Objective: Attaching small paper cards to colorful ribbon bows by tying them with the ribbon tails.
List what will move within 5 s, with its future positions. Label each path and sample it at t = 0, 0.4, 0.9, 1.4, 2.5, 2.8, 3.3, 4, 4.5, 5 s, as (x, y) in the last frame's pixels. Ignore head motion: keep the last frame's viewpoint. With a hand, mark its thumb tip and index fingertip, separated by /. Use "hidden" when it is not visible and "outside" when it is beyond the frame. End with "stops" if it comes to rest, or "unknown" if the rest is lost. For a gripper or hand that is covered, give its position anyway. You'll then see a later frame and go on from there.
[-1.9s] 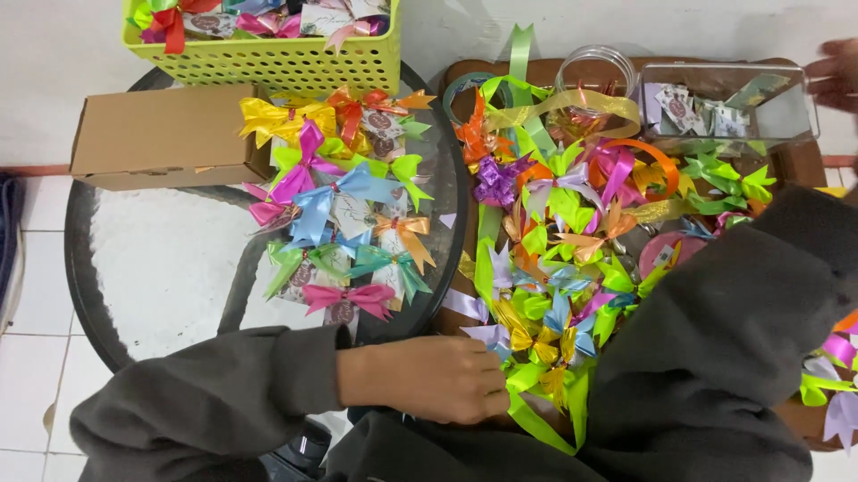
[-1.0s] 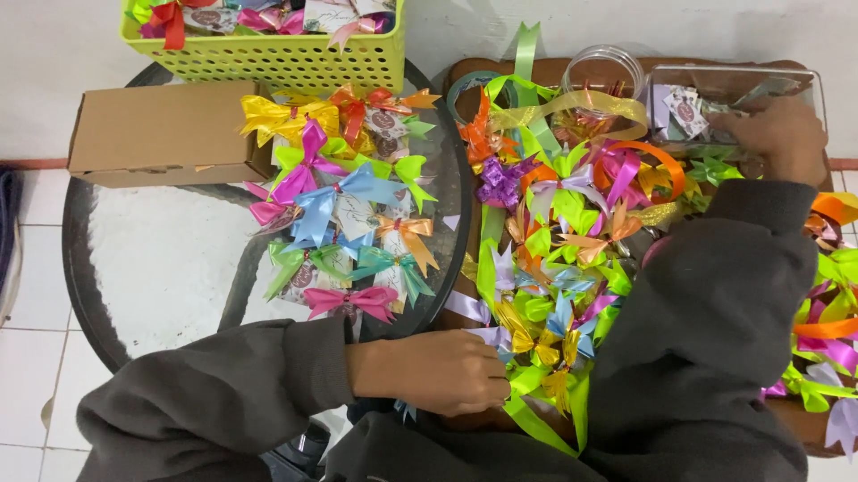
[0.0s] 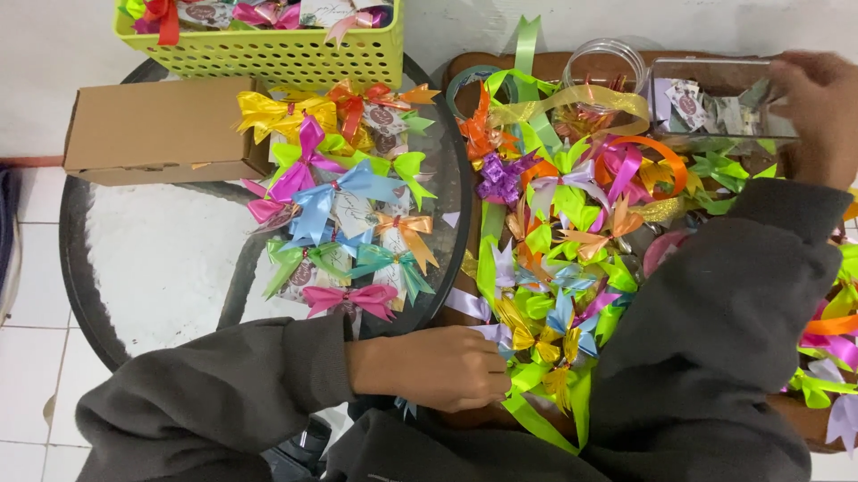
small printed paper card: hidden (829, 47) (658, 174) (502, 289) (510, 305) (510, 306) (512, 305) (502, 324) (486, 255) (536, 131)
neon green ribbon bow: (572, 202) (572, 202) (572, 202) (572, 202) hidden hidden (585, 146) (626, 164) (659, 174) (692, 195)
left hand: (499, 398)/(485, 388) (503, 401)/(491, 391) (515, 361)/(546, 333) (497, 304)/(512, 318) (507, 325)/(501, 342) (509, 325)/(498, 344) (509, 323)/(508, 340) (516, 350)/(522, 353) (522, 265)/(506, 260) (599, 162)/(617, 172)
right hand: (773, 61)/(780, 53) outside/(857, 0) (580, 320)/(550, 265) (517, 326)/(479, 253) (525, 221)/(564, 215) (541, 203)/(551, 209) (592, 163)/(586, 159) (617, 169)/(601, 157) (652, 178)/(650, 155) (682, 199)/(690, 168)

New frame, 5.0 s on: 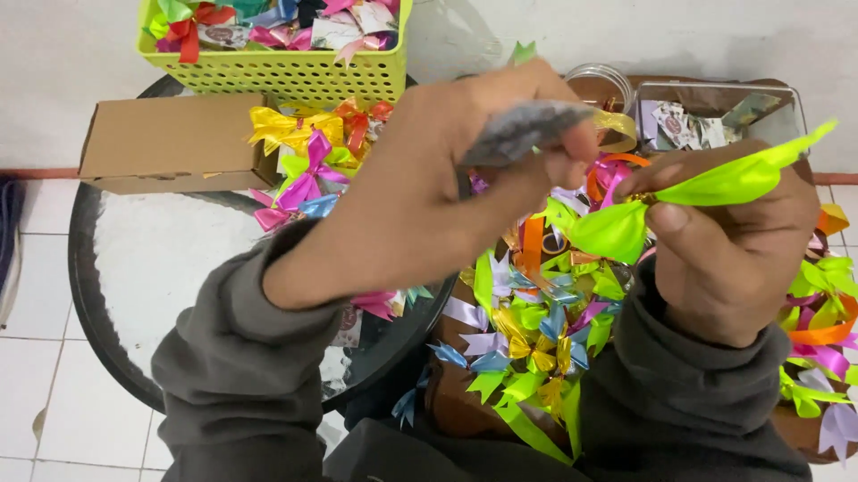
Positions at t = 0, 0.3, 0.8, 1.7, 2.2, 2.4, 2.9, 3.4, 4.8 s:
small printed paper card: (526, 131) (586, 249) (586, 241) (587, 279) (587, 299) (586, 295) (580, 283) (580, 297) (586, 268)
neon green ribbon bow: (670, 198) (688, 218) (672, 192) (681, 201) (685, 212) (686, 214) (685, 208) (676, 193) (662, 235)
left hand: (579, 157)/(595, 166) (547, 247)/(610, 207) (553, 231)/(588, 202) (547, 247)/(596, 219) (571, 218)/(567, 242) (543, 212)/(576, 237) (527, 263)/(590, 224) (537, 205)/(614, 206) (595, 268)/(611, 204)
right hand: (660, 201)/(668, 173) (649, 224)/(658, 197) (632, 213)/(628, 179) (622, 227)/(631, 196) (626, 239)/(629, 203) (628, 244)/(632, 206) (627, 232)/(630, 203) (634, 226)/(627, 202) (619, 227)/(642, 210)

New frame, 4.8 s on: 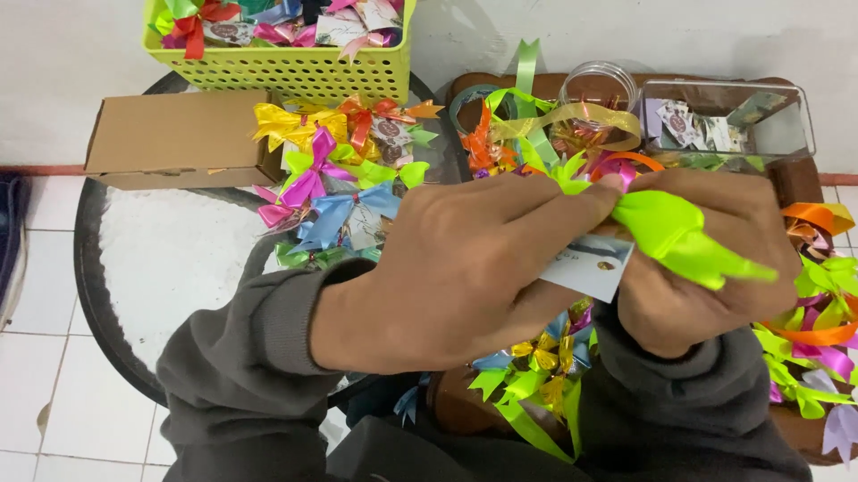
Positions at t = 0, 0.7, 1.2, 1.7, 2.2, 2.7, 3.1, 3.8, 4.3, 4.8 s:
small printed paper card: (587, 264) (563, 216) (537, 187) (537, 168) (516, 156) (558, 196) (551, 188) (544, 184) (554, 170) (539, 157)
neon green ribbon bow: (664, 230) (640, 195) (624, 169) (631, 177) (662, 142) (638, 169) (647, 186) (644, 181) (665, 170) (656, 204)
left hand: (597, 264)/(613, 200) (633, 228)/(569, 282) (615, 223)/(617, 138) (611, 187)/(608, 163) (611, 214)/(614, 131) (582, 196)/(606, 175) (590, 197)/(598, 177) (607, 202)/(607, 178) (598, 178)/(621, 159) (615, 195)/(637, 169)
right hand: (621, 224)/(645, 206) (628, 228)/(690, 194) (638, 208)/(674, 186) (622, 214)/(655, 185) (640, 192)/(672, 167) (609, 206)/(652, 128) (698, 183)/(692, 164) (618, 207)/(658, 159) (638, 190)/(672, 191) (627, 191)/(654, 185)

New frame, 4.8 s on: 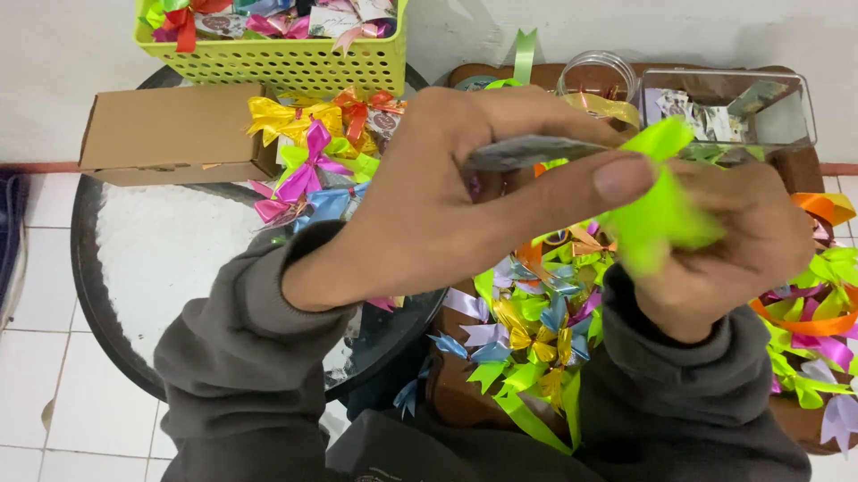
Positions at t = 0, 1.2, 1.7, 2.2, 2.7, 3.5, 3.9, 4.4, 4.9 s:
small printed paper card: (534, 151) (567, 187) (549, 176) (545, 163) (554, 181) (538, 170) (547, 190) (553, 180) (549, 158)
neon green ribbon bow: (654, 198) (685, 141) (676, 145) (674, 162) (668, 153) (636, 177) (629, 194) (624, 176) (611, 167)
left hand: (611, 190)/(635, 162) (611, 205)/(623, 179) (604, 199)/(613, 181) (594, 177)/(607, 148) (595, 185)/(616, 164) (602, 188)/(609, 164) (614, 214)/(594, 206) (555, 169)/(595, 172) (570, 162)/(590, 124)
right hand: (626, 184)/(653, 177) (653, 188)/(671, 159) (656, 189)/(667, 145) (641, 182)/(639, 154) (639, 175)/(648, 148) (654, 188)/(749, 78) (631, 186)/(636, 172) (679, 193)/(701, 169) (620, 206)/(614, 191)

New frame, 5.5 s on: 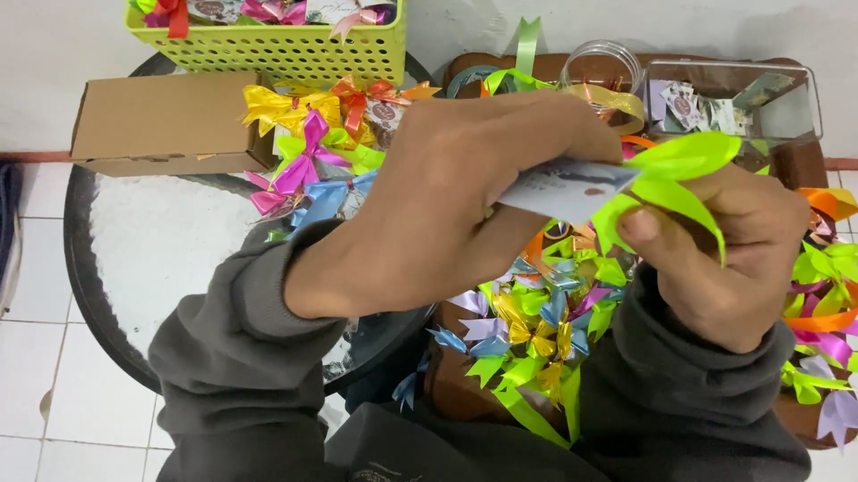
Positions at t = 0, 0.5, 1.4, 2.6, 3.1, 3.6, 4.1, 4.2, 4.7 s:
small printed paper card: (566, 189) (558, 184) (572, 218) (555, 191) (559, 199) (549, 190) (562, 215) (571, 227) (585, 262)
neon green ribbon bow: (657, 185) (635, 166) (660, 202) (621, 221) (625, 222) (601, 244) (618, 251) (631, 238) (658, 209)
left hand: (545, 166)/(611, 158) (546, 161)/(602, 148) (560, 209)/(622, 175) (610, 204)/(625, 192) (619, 209)/(623, 214) (618, 219)/(629, 223) (608, 230)/(632, 217) (597, 227)/(633, 197) (571, 221)/(638, 205)
right hand: (625, 210)/(631, 207) (619, 213)/(620, 223) (665, 201)/(682, 175) (641, 213)/(662, 204) (634, 231)/(660, 216) (623, 244)/(645, 242) (642, 279)/(651, 239) (639, 264)/(651, 230) (651, 236)/(681, 213)

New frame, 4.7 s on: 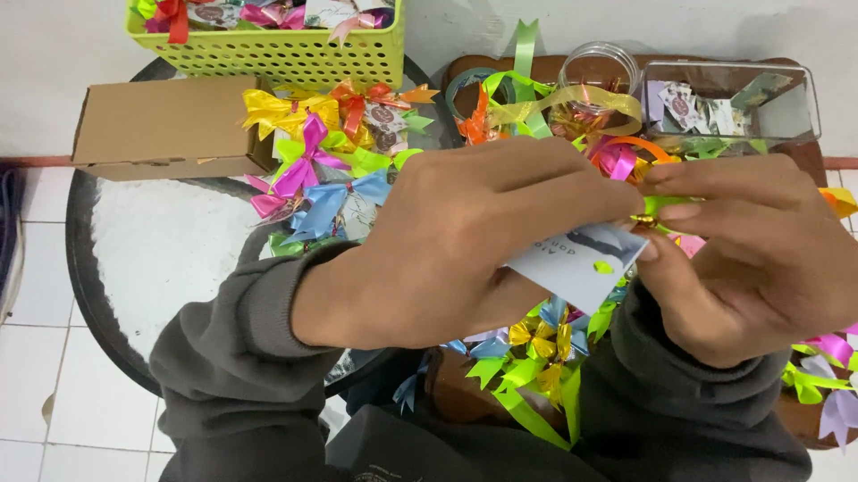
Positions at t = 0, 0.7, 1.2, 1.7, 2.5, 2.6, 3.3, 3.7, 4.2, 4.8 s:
small printed paper card: (579, 264) (591, 315) (561, 230) (559, 237) (565, 228) (566, 230) (573, 226) (571, 222) (573, 205) (581, 210)
neon green ribbon bow: (652, 210) (647, 186) (702, 195) (673, 183) (659, 231) (657, 235) (656, 236) (657, 255) (633, 235) (626, 243)
left hand: (565, 223)/(630, 207) (629, 272)/(641, 229) (621, 247)/(635, 210) (603, 251)/(623, 220) (627, 239)/(622, 229) (600, 240)/(624, 216) (609, 240)/(628, 228) (632, 236)/(625, 233) (634, 218)/(649, 216) (615, 210)/(648, 193)
right hand: (646, 237)/(676, 214) (651, 244)/(668, 225) (635, 250)/(681, 245) (627, 252)/(643, 234) (623, 271)/(646, 259) (625, 269)/(651, 261) (626, 267)/(639, 253) (610, 268)/(669, 241) (639, 244)/(667, 215) (655, 250)/(676, 232)

